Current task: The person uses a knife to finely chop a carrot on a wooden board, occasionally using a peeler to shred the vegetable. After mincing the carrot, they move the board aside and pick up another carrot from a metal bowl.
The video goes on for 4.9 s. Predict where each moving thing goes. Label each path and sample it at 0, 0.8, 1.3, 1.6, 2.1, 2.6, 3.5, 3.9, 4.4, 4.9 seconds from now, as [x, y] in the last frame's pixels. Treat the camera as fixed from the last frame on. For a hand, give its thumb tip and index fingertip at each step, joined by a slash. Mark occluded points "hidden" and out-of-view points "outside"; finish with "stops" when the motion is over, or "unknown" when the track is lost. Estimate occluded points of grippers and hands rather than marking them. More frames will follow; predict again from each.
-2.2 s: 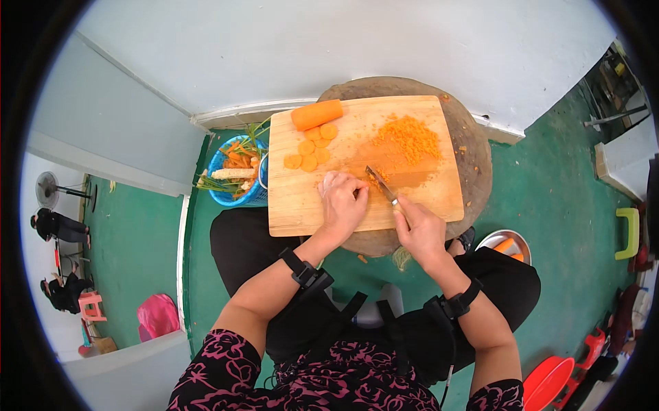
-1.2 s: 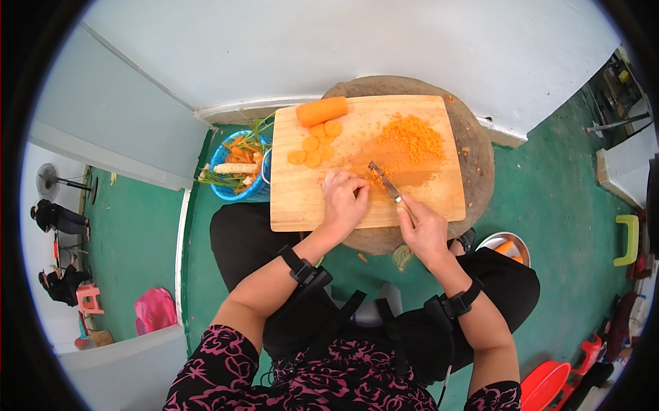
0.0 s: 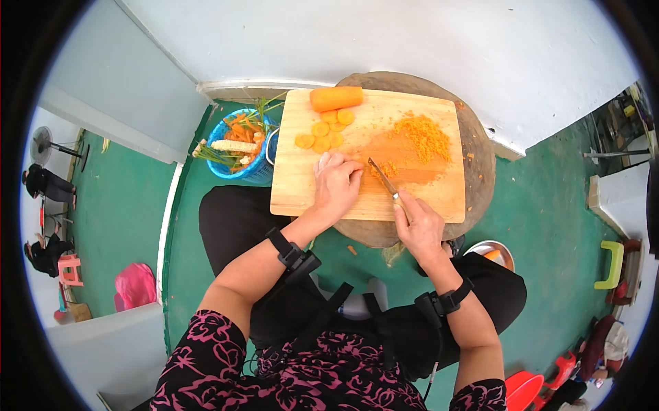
small knife with wooden handle: [389, 185] [386, 188] [389, 186] [389, 185] [376, 193] [411, 169] [406, 174] [404, 175] [395, 173] [401, 171]
small bunch of carrot strips and bits: [379, 170] [378, 171] [380, 170] [380, 171] [385, 171] [401, 162] stops
left hand: [359, 171]/[360, 169] [354, 165]/[354, 162] [353, 165]/[353, 163] [352, 165]/[353, 162] [340, 153]/[343, 143] [348, 150]/[351, 140] [354, 157]/[356, 152] [356, 156]/[356, 153] [340, 143]/[342, 137] [344, 137]/[343, 130]
right hand: [399, 206]/[402, 191] [396, 210]/[399, 194] [397, 206]/[400, 190] [398, 206]/[402, 190] [386, 211]/[390, 194] [414, 190]/[422, 175] [413, 193]/[417, 178] [412, 195]/[415, 181] [392, 195]/[401, 184] [397, 191]/[408, 179]

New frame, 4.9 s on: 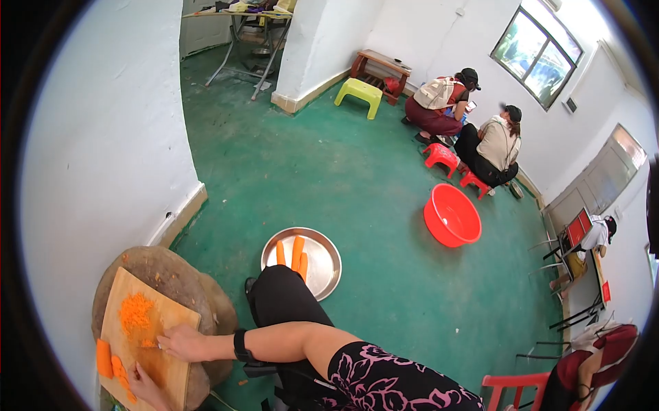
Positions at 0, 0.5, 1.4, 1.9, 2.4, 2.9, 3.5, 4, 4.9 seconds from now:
left hand: [134, 363]/[130, 360] [135, 369]/[126, 361] [139, 363]/[137, 361] [133, 365]/[125, 355] [139, 362]/[137, 362] [143, 367]/[144, 372] [141, 367]/[127, 358] [143, 363]/[143, 367] [143, 362]/[145, 368]

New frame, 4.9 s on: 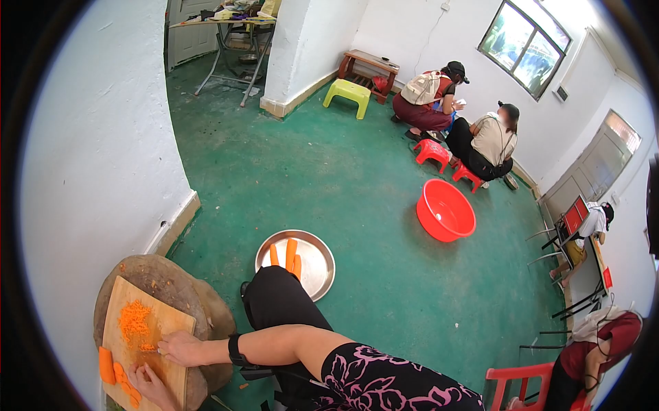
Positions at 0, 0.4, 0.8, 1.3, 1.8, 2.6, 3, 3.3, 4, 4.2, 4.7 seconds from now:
left hand: [143, 367]/[146, 372] [143, 367]/[144, 370] [142, 367]/[140, 366] [142, 367]/[141, 367] [146, 366]/[143, 364] [147, 366]/[145, 364] [148, 368]/[144, 363] [148, 367]/[145, 364] [147, 369]/[144, 363] [148, 371]/[136, 363] [149, 373]/[137, 365]

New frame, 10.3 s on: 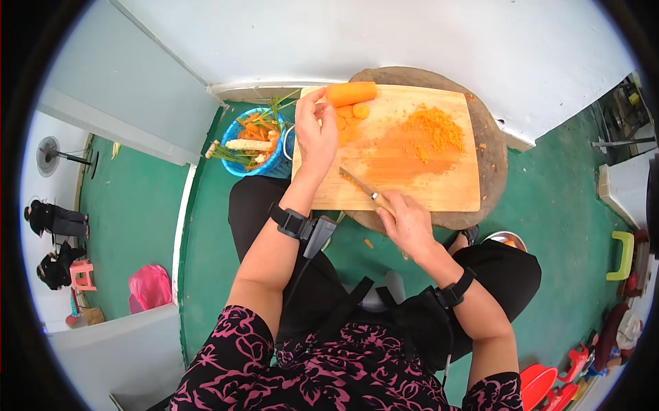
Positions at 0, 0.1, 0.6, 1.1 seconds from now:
small knife with wooden handle: [368, 190] [383, 176] [369, 175] [418, 180]
right hand: [380, 209]/[386, 193] [394, 192]/[401, 179] [382, 195]/[386, 178] [436, 194]/[438, 182]

